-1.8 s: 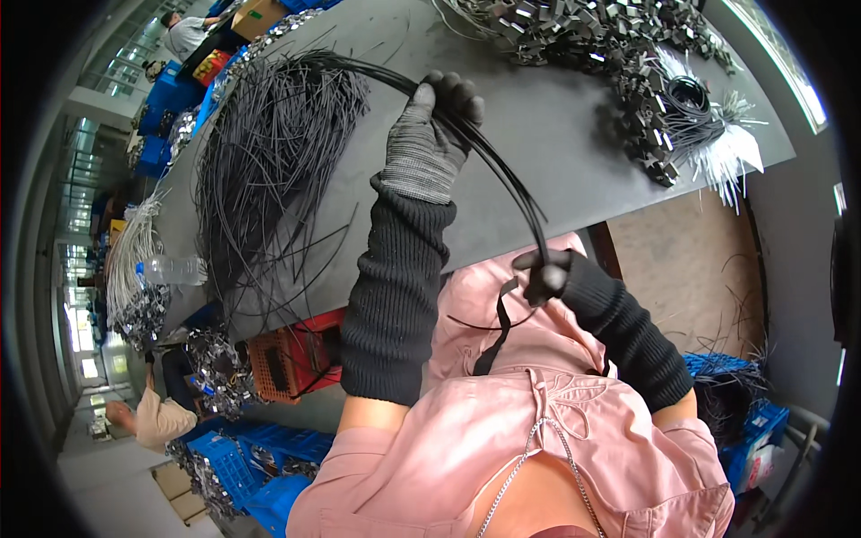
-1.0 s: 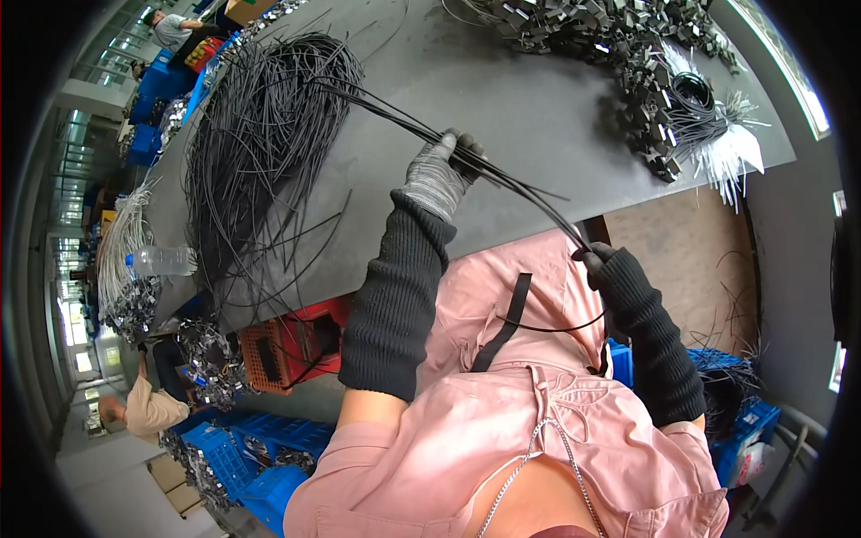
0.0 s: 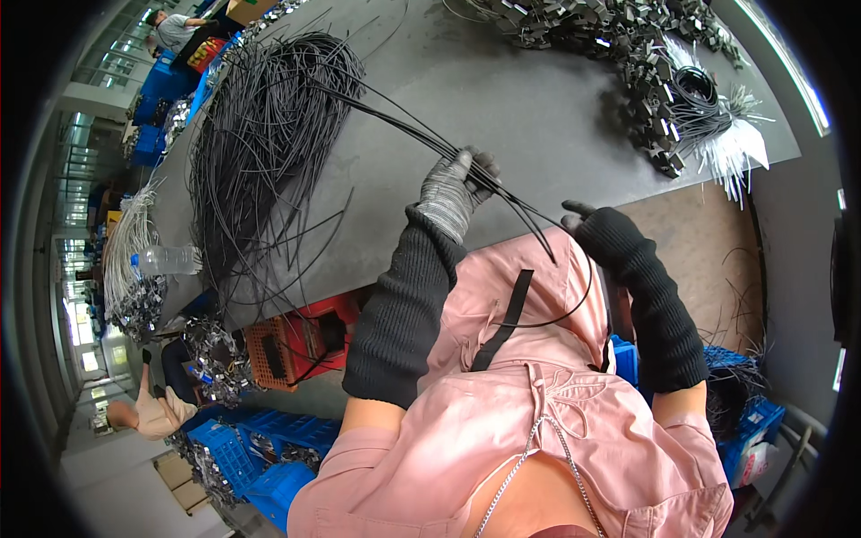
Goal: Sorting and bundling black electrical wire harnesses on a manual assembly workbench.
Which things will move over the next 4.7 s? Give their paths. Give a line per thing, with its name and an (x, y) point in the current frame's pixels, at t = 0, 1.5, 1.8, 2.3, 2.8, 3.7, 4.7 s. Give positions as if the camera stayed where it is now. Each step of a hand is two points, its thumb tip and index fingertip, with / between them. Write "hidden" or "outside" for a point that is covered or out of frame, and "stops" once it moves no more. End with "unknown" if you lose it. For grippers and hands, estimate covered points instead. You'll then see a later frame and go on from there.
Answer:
bunch of thin black wire sleeves: (424, 139) (407, 140) (424, 138) (452, 121) (458, 130) (412, 150) (414, 146)
left hand: (468, 153)/(477, 152) (437, 187)/(446, 184) (471, 186)/(478, 182) (477, 205)/(490, 207) (507, 257)/(513, 242) (448, 152)/(466, 150) (450, 142)/(463, 129)
right hand: (575, 232)/(567, 221) (642, 180)/(627, 159) (496, 216)/(492, 223) (509, 204)/(505, 218) (506, 188)/(490, 201) (570, 275)/(566, 282) (591, 241)/(569, 217)

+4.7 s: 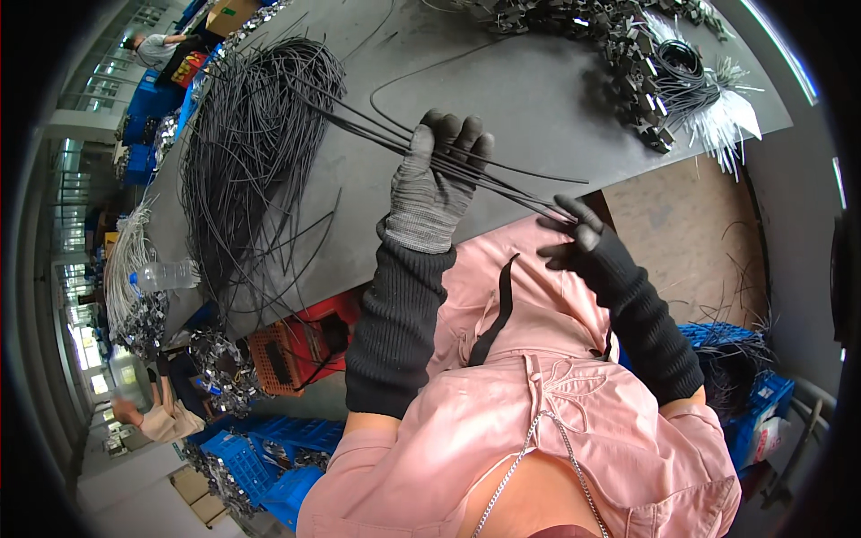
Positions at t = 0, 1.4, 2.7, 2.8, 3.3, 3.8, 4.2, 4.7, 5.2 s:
bunch of thin black wire sleeves: (390, 140) (395, 128) (398, 116) (407, 103) (418, 73) outside (376, 96) (375, 91) (358, 99)
left hand: (427, 132)/(439, 118) (460, 132)/(470, 119) (475, 159)/(491, 152) (484, 172)/(495, 164) (515, 256)/(522, 250) (467, 165)/(481, 171) (421, 141)/(428, 141) (457, 141)/(465, 138) (432, 173)/(436, 173)
right hand: (581, 222)/(558, 200) (591, 171)/(567, 145) (504, 216)/(507, 236) (493, 229)/(504, 234) (525, 132)/(482, 120) (320, 0)/outside (460, 124)/(461, 112) (468, 143)/(477, 123) (528, 49)/(534, 41)

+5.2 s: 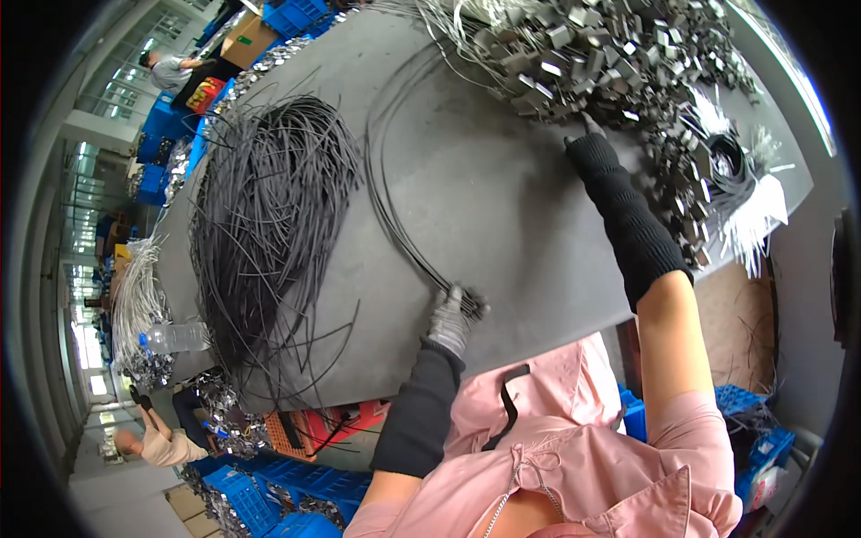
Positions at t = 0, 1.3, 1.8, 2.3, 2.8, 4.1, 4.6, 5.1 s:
bunch of thin black wire sleeves: (377, 195) (393, 212) (397, 235) (383, 204) (330, 210) (397, 184) (415, 188) (431, 190)
silver wire with metal end piece: hidden (627, 249) (608, 174) (621, 340) (546, 313) (566, 320) (525, 254) (549, 300)
left hand: (456, 287)/(460, 286) (467, 295)/(470, 296) (469, 311)/(472, 305) (485, 267)/(492, 265) (390, 241)/(398, 237) (521, 277)/(525, 276) (520, 262)/(524, 263) (546, 296)/(548, 298)
right hand: (566, 141)/(572, 127) (641, 394)/(640, 385) (622, 201)/(618, 202) (651, 449)/(647, 449) (653, 456)/(651, 456) (640, 439)/(639, 437) (594, 362)/(591, 344) (611, 411)/(605, 406)

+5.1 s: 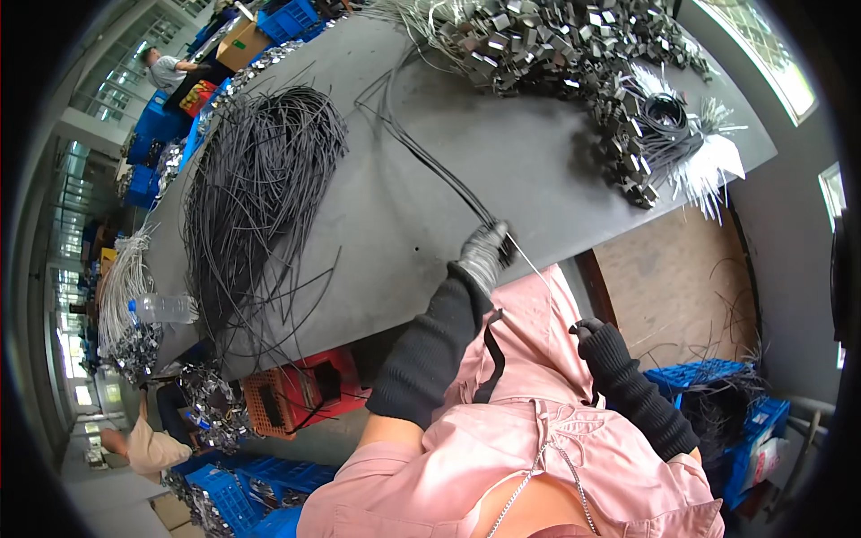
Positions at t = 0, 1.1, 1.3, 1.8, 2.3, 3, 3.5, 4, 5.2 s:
bunch of thin black wire sleeves: (404, 137) (286, 56) (382, 96) (370, 117) (381, 127) (360, 160) (360, 168) (360, 168) (370, 181)
silver wire with metal end piece: (511, 242) (441, 134) (466, 158) (447, 182) (443, 183) (381, 162) stops
silver wire with metal end piece: hidden hidden hidden hidden hidden hidden hidden (533, 121) (550, 155)
left hand: (504, 223)/(506, 226) (395, 98)/(408, 89) (451, 134)/(458, 133) (431, 154)/(437, 156) (454, 184)/(458, 187) (411, 218)/(420, 223) (411, 230)/(416, 238) (411, 227)/(418, 233) (425, 228)/(430, 219)
right hand: (582, 337)/(575, 335) (572, 280)/(566, 279) (534, 233)/(525, 220) (568, 298)/(562, 300) (552, 265)/(548, 257) (530, 162)/(528, 165) (494, 113)/(490, 98) (549, 156)/(550, 165) (598, 242)/(595, 235)

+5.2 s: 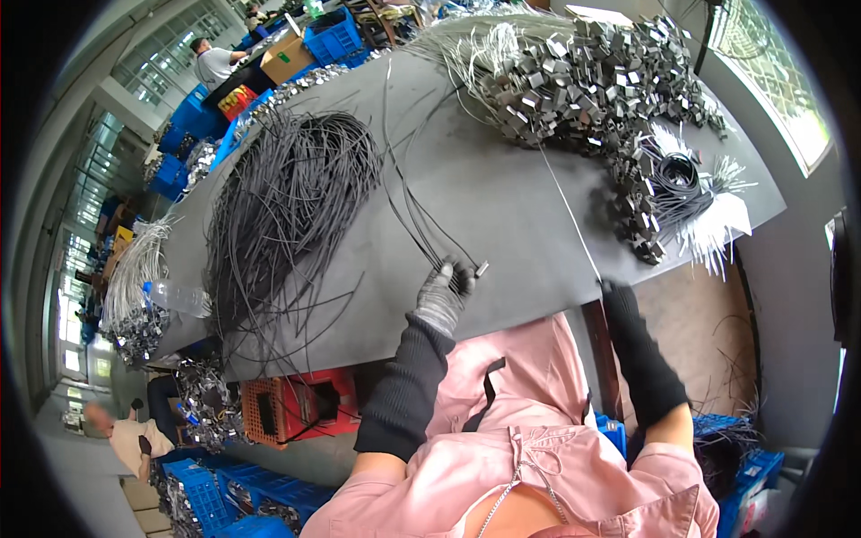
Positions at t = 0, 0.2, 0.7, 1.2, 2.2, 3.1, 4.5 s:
bunch of thin black wire sleeves: (401, 215) (404, 205) (369, 197) (369, 199) (379, 197) (421, 181) (406, 205)
silver wire with metal end piece: (568, 208) (593, 315) (517, 311) (527, 323) (528, 326) (514, 260) (514, 311)
left hand: (447, 265)/(452, 257) (459, 254)/(464, 251) (405, 229)/(411, 225) (408, 227)/(414, 225) (426, 234)/(433, 233) (488, 224)/(494, 223) (468, 246)/(475, 244)
right hand: (605, 293)/(602, 287) (630, 408)/(627, 406) (623, 430)/(618, 429) (643, 436)/(638, 435) (645, 440)/(639, 439) (591, 366)/(587, 357) (591, 424)/(592, 426)

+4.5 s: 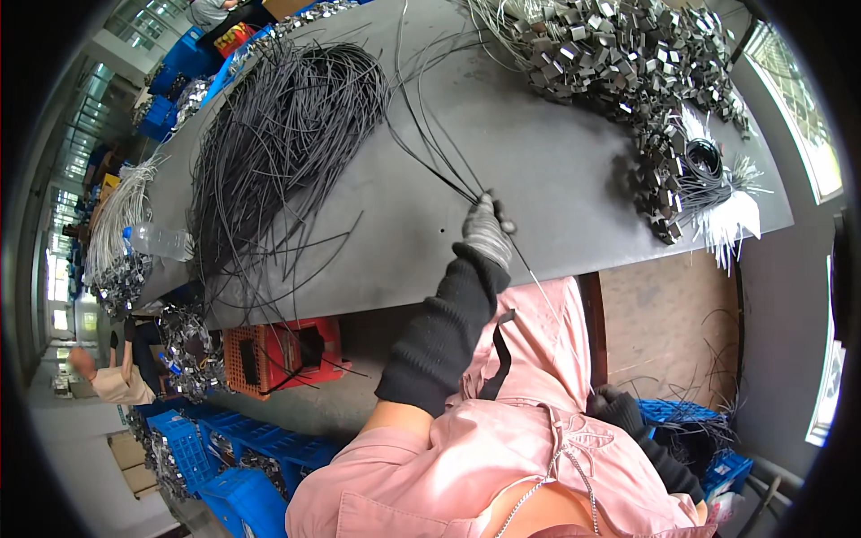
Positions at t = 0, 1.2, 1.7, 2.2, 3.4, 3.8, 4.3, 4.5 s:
bunch of thin black wire sleeves: (420, 141) (419, 110) (421, 117) (451, 111) (439, 91) (428, 108) stops
silver wire with metal end piece: (527, 269) (507, 202) (500, 206) (521, 181) (494, 167) (491, 194) (469, 165) (475, 161)
left hand: (484, 193)/(492, 191) (463, 125)/(475, 127) (461, 132)/(471, 135) (504, 154)/(515, 157) (484, 138)/(492, 142) (476, 161)/(485, 164) (475, 166)/(481, 171) (478, 168)/(483, 172)
right hand: (592, 399)/(591, 400) (569, 288)/(564, 286) (557, 296)/(550, 292) (562, 265)/(552, 261) (553, 256)/(550, 259) (582, 258)/(569, 256) (550, 189)/(538, 190) (522, 234)/(515, 237)

